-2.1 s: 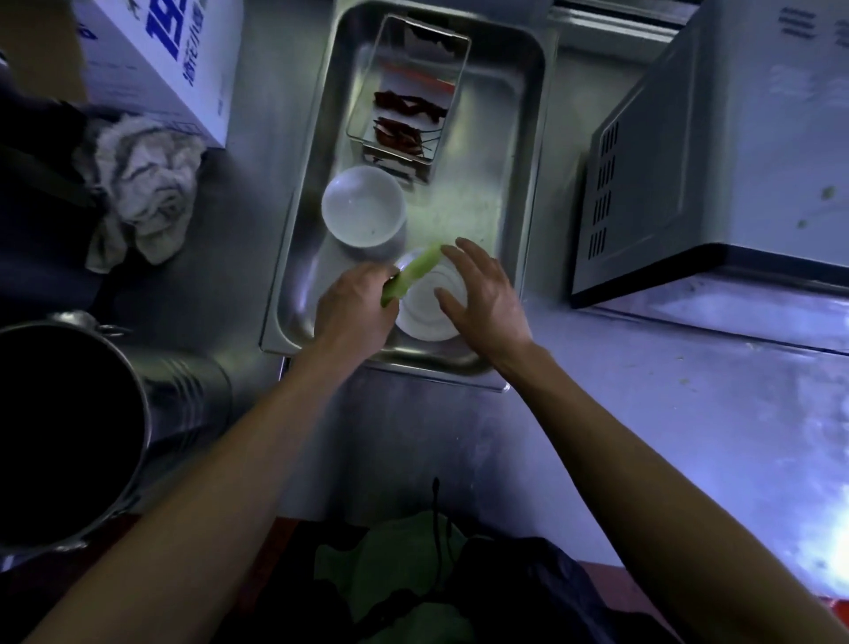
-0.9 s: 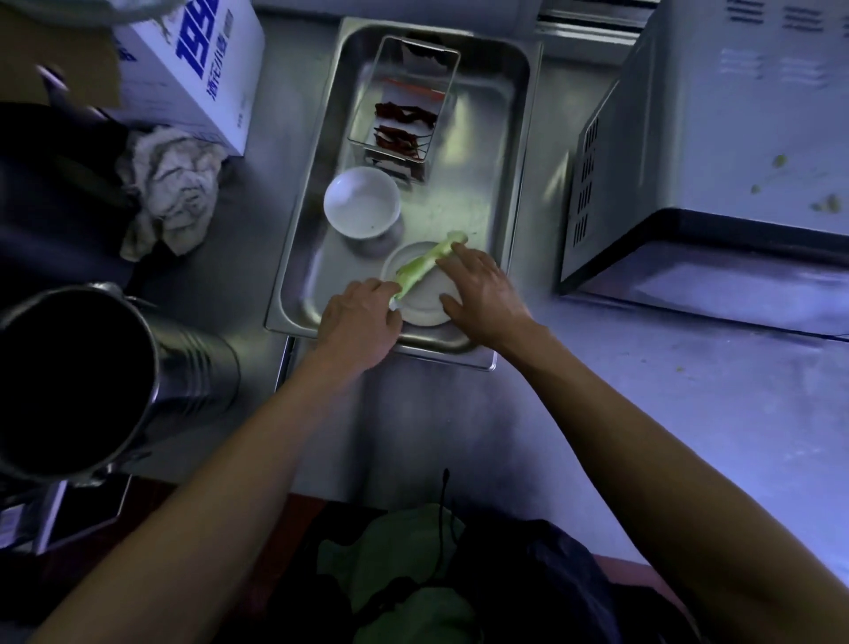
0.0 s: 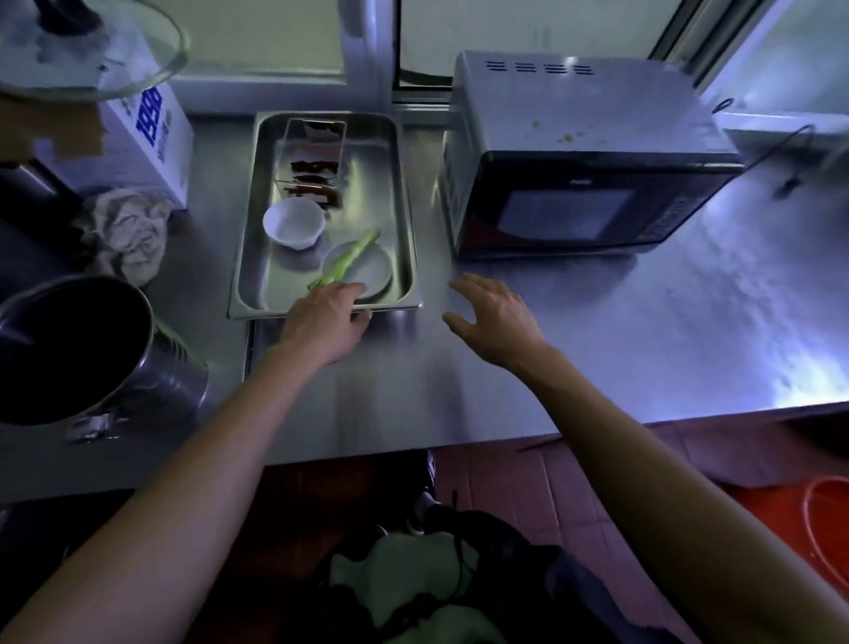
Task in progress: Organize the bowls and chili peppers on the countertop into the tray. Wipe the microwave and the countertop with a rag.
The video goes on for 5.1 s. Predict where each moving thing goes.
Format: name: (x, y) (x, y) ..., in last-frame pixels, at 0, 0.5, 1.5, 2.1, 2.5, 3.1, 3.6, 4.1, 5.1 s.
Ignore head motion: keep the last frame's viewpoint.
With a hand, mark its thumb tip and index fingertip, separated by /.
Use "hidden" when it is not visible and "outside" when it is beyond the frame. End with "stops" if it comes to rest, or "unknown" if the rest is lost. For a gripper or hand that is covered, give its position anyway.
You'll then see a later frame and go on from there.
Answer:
left hand: (366, 313)/(363, 288) (484, 347)/(481, 316) outside outside outside outside outside outside outside
right hand: (448, 317)/(455, 281) (553, 370)/(565, 332) outside outside outside outside outside outside outside

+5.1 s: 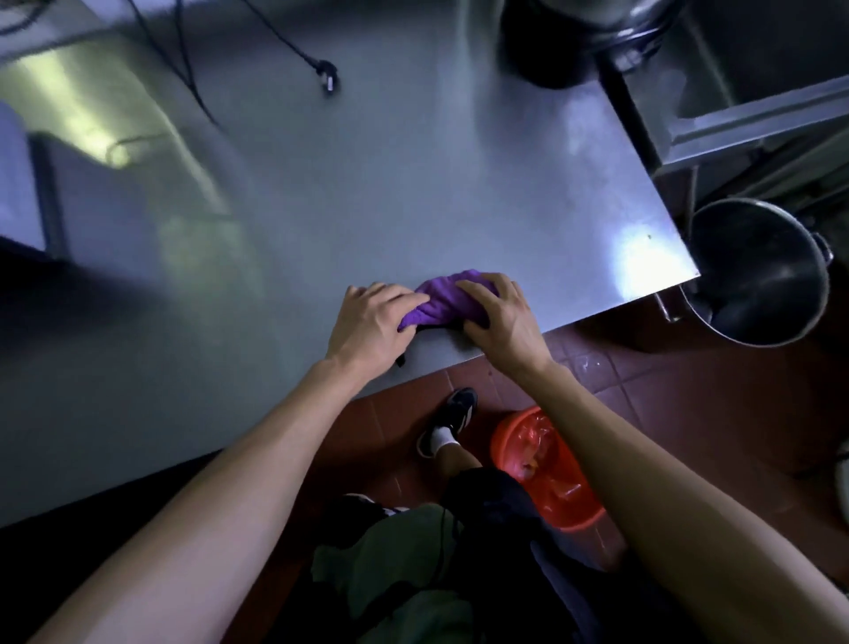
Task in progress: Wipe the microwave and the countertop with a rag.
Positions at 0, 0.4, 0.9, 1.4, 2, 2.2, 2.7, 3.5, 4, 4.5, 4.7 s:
purple rag: (447, 300) (227, 362) outside outside outside outside outside outside outside outside outside
left hand: (408, 325)/(421, 297) (179, 407)/(174, 374) outside outside outside outside outside outside outside outside outside
right hand: (468, 327)/(463, 287) (261, 387)/(251, 336) outside outside outside outside outside outside outside outside outside

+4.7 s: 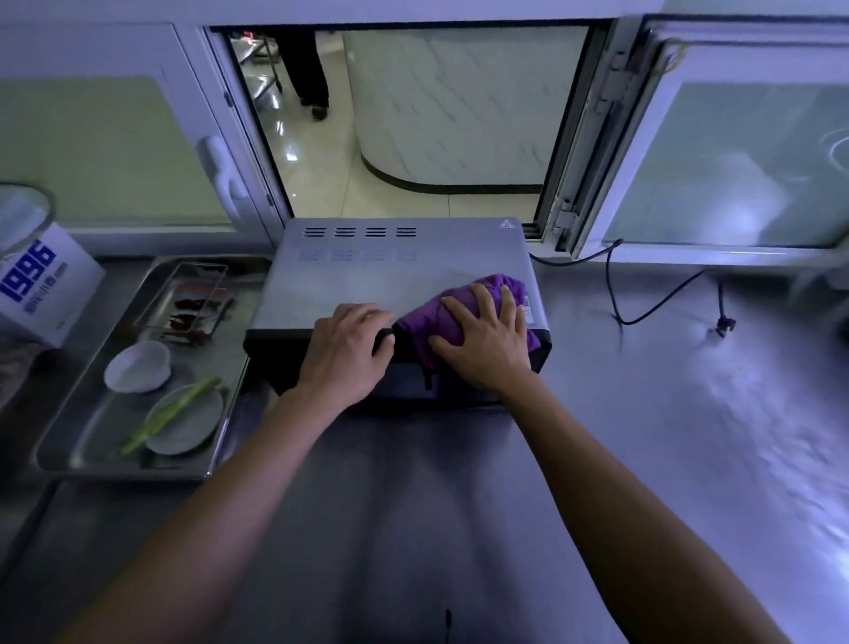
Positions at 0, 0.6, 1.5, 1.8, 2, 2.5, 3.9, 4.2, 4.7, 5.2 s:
purple rag: (467, 319) (485, 275) (462, 260) (461, 294) (452, 309) (433, 298) (331, 299) (306, 308) (321, 251) (316, 251)
left hand: (387, 339)/(387, 318) (411, 269)/(413, 257) (395, 278)/(396, 265) (372, 310)/(372, 296) (360, 317)/(358, 303) (356, 288)/(353, 277) (252, 275)/(266, 267) (255, 272)/(266, 266) (265, 242)/(272, 237) (245, 243)/(252, 235)
right hand: (434, 335)/(449, 295) (454, 282)/(473, 251) (431, 271)/(445, 240) (430, 298)/(439, 274) (427, 312)/(433, 287) (402, 299)/(419, 272) (299, 300)/(322, 274) (265, 313)/(296, 280) (278, 248)/(313, 228) (279, 252)/(310, 228)

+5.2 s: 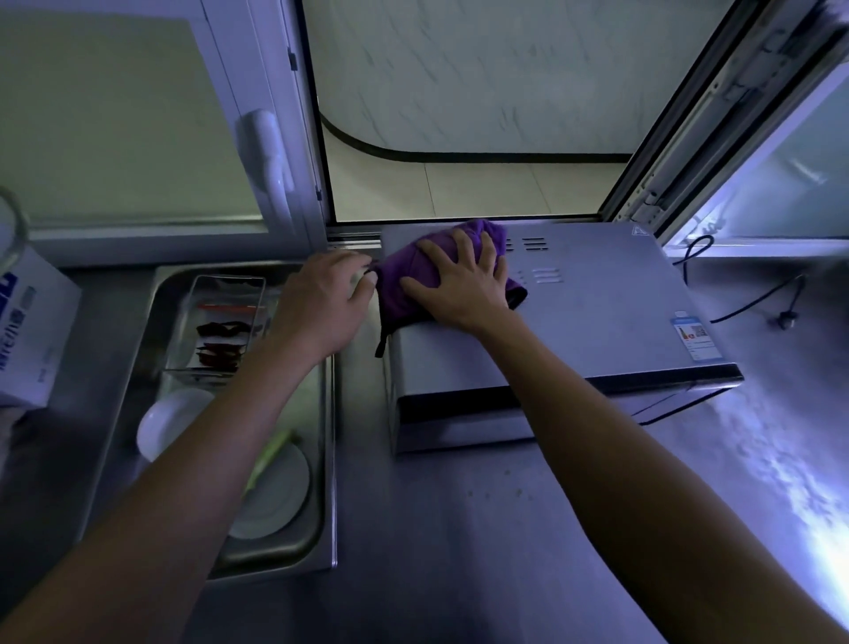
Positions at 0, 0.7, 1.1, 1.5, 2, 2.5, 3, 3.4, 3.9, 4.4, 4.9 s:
purple rag: (443, 275) (630, 377) (716, 377) (712, 384) (615, 397) (467, 435) (493, 440) (627, 414) (675, 413) (565, 436) (453, 457)
left hand: (369, 275)/(365, 259) (550, 367)/(540, 346) (649, 397)/(641, 370) (633, 405)/(635, 379) (512, 403)/(515, 374) (438, 411)/(442, 377) (493, 435)/(504, 387) (613, 432)/(623, 385) (665, 421)/(676, 384) (576, 434)/(592, 391) (460, 448)/(478, 405)
right hand: (404, 281)/(423, 242) (605, 385)/(629, 351) (701, 379)/(742, 364) (699, 380)/(742, 378) (602, 386)/(646, 397) (438, 421)/(485, 427) (472, 419)/(513, 431) (618, 399)/(642, 411) (675, 406)/(685, 413) (554, 422)/(578, 431) (434, 442)/(461, 442)

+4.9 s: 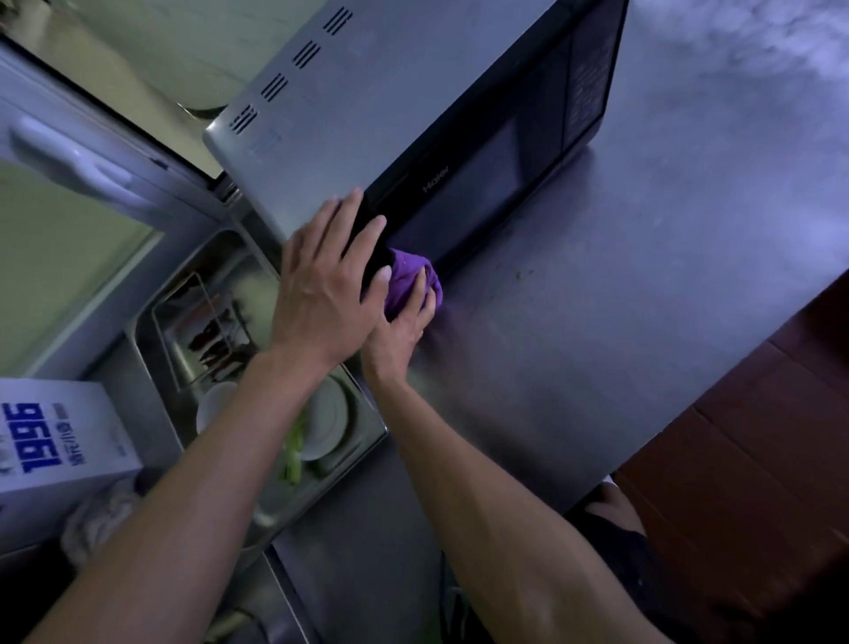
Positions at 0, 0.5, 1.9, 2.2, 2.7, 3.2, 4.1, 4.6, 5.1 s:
purple rag: (410, 283) (432, 306) (451, 316) (448, 315) (464, 299) (542, 221) (587, 214) (519, 339) (591, 418)
left hand: (379, 265)/(369, 216) (358, 314)/(343, 278) (458, 366)/(429, 326) (454, 360)/(424, 320) (469, 349)/(446, 305) (557, 273)/(523, 230) (597, 260)/(569, 223) (531, 391)/(502, 352) (613, 480)/(573, 434)
right hand: (374, 281)/(414, 267) (426, 312)/(443, 284) (471, 333)/(444, 304) (465, 329)/(439, 299) (488, 311)/(462, 281) (567, 228)/(543, 203) (612, 223)/(587, 204) (548, 352)/(519, 329) (636, 437)/(594, 411)

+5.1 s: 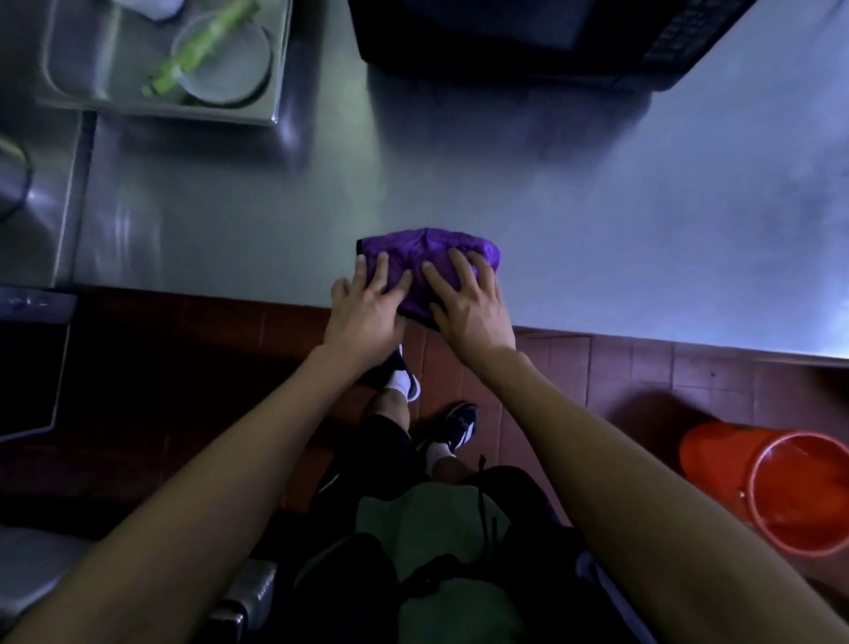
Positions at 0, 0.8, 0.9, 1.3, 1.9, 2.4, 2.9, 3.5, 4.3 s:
purple rag: (427, 270) (408, 220) (403, 192) (425, 103) (479, 227) (519, 308) (546, 212) (588, 118) (640, 319)
left hand: (398, 317)/(406, 271) (371, 263)/(383, 223) (375, 233)/(380, 197) (400, 133)/(401, 103) (453, 264)/(457, 227) (495, 347)/(496, 304) (519, 246)/(522, 209) (556, 149)/(562, 115) (614, 362)/(614, 315)
right hand: (441, 307)/(434, 268) (428, 246)/(411, 208) (420, 219)/(406, 182) (436, 123)/(428, 84) (494, 255)/(486, 219) (537, 332)/(525, 295) (559, 244)/(554, 202) (585, 159)/(594, 99) (662, 353)/(649, 310)

